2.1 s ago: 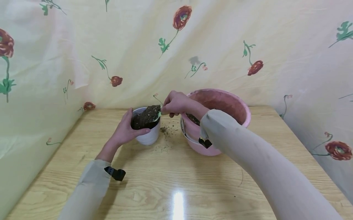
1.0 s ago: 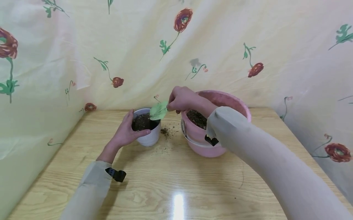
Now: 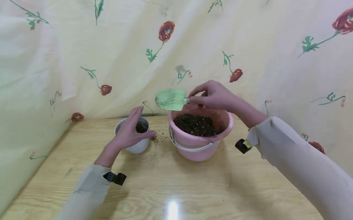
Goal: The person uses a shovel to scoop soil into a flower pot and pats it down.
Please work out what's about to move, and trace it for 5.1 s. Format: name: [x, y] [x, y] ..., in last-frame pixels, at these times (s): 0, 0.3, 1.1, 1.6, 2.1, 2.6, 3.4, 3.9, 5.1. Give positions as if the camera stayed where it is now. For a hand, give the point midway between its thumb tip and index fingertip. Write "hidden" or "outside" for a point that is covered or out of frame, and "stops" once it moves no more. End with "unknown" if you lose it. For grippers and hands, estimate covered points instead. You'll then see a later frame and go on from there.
small green garden shovel: [178, 100] [196, 103] [210, 107] [207, 111] [201, 115] [197, 121] [195, 125] [194, 124] [201, 112]
left hand: [154, 119] [165, 115] [189, 110] [192, 112] [191, 114] [194, 115] unknown
right hand: [194, 101] [211, 103] [224, 107] [221, 109] [214, 113] [210, 119] [206, 125] [209, 125] [221, 116]

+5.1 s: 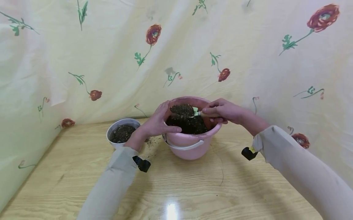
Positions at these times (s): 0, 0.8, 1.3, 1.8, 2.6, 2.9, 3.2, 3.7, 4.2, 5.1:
small green garden shovel: [191, 112] [192, 107] [190, 109] [173, 107] [141, 110] [138, 114] [135, 120] [134, 124] [136, 125] [150, 112]
left hand: [183, 114] [180, 113] [168, 115] [145, 119] [129, 128] [129, 128] unknown
right hand: [210, 114] [211, 112] [207, 112] [189, 109] [155, 110] [152, 114] [152, 118] [154, 119] [155, 118] [170, 104]

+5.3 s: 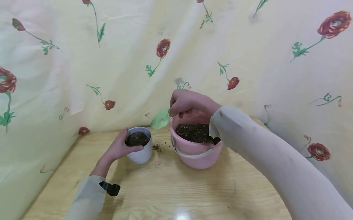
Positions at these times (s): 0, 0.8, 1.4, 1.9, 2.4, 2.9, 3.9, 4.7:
small green garden shovel: [164, 117] [194, 114] [204, 118] [200, 120] [194, 127] [194, 133] [194, 125] [199, 121]
left hand: [140, 137] [169, 128] [186, 120] stops
right hand: [182, 112] [209, 111] [217, 114] [213, 116] [207, 125] [206, 132] [207, 125] [215, 122]

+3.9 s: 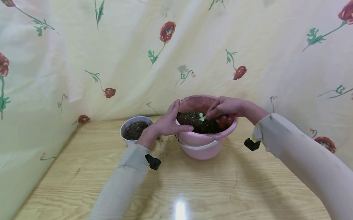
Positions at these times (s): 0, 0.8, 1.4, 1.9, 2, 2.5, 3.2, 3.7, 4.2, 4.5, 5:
small green garden shovel: [199, 117] [205, 113] [207, 108] [207, 110] [207, 109] [205, 111] [188, 113] [171, 116] [156, 115] [151, 114] [149, 120]
left hand: [191, 112] [191, 112] [191, 112] [192, 112] [192, 112] [183, 115] unknown
right hand: [213, 117] [222, 114] [225, 112] [224, 113] [224, 113] [222, 115] [205, 116] [186, 118] [169, 117] [162, 116] [164, 120]

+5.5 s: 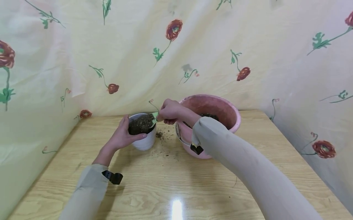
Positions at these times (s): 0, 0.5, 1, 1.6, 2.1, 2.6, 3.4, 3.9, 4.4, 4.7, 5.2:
small green garden shovel: [152, 120] [153, 120] [156, 121] [161, 119] [174, 97] [207, 93] [220, 105] [205, 119] [204, 120] [202, 123] [202, 125]
right hand: [168, 118] [171, 115] [164, 111] [176, 112] [189, 96] [223, 92] [235, 104] [220, 115] [221, 117] [219, 121] [215, 125]

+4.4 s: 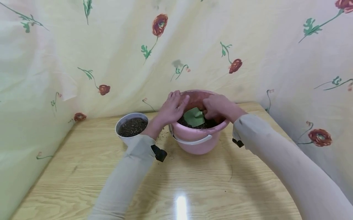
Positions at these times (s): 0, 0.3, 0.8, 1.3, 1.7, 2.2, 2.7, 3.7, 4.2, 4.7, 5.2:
small green garden shovel: [196, 116] [194, 119] [194, 122] [194, 122] [194, 119] [198, 112] [203, 109] [204, 107] [203, 106] [202, 105] [192, 103]
right hand: [213, 112] [211, 117] [208, 121] [208, 124] [207, 121] [210, 115] [217, 112] [218, 111] [217, 111] [215, 110] [205, 108]

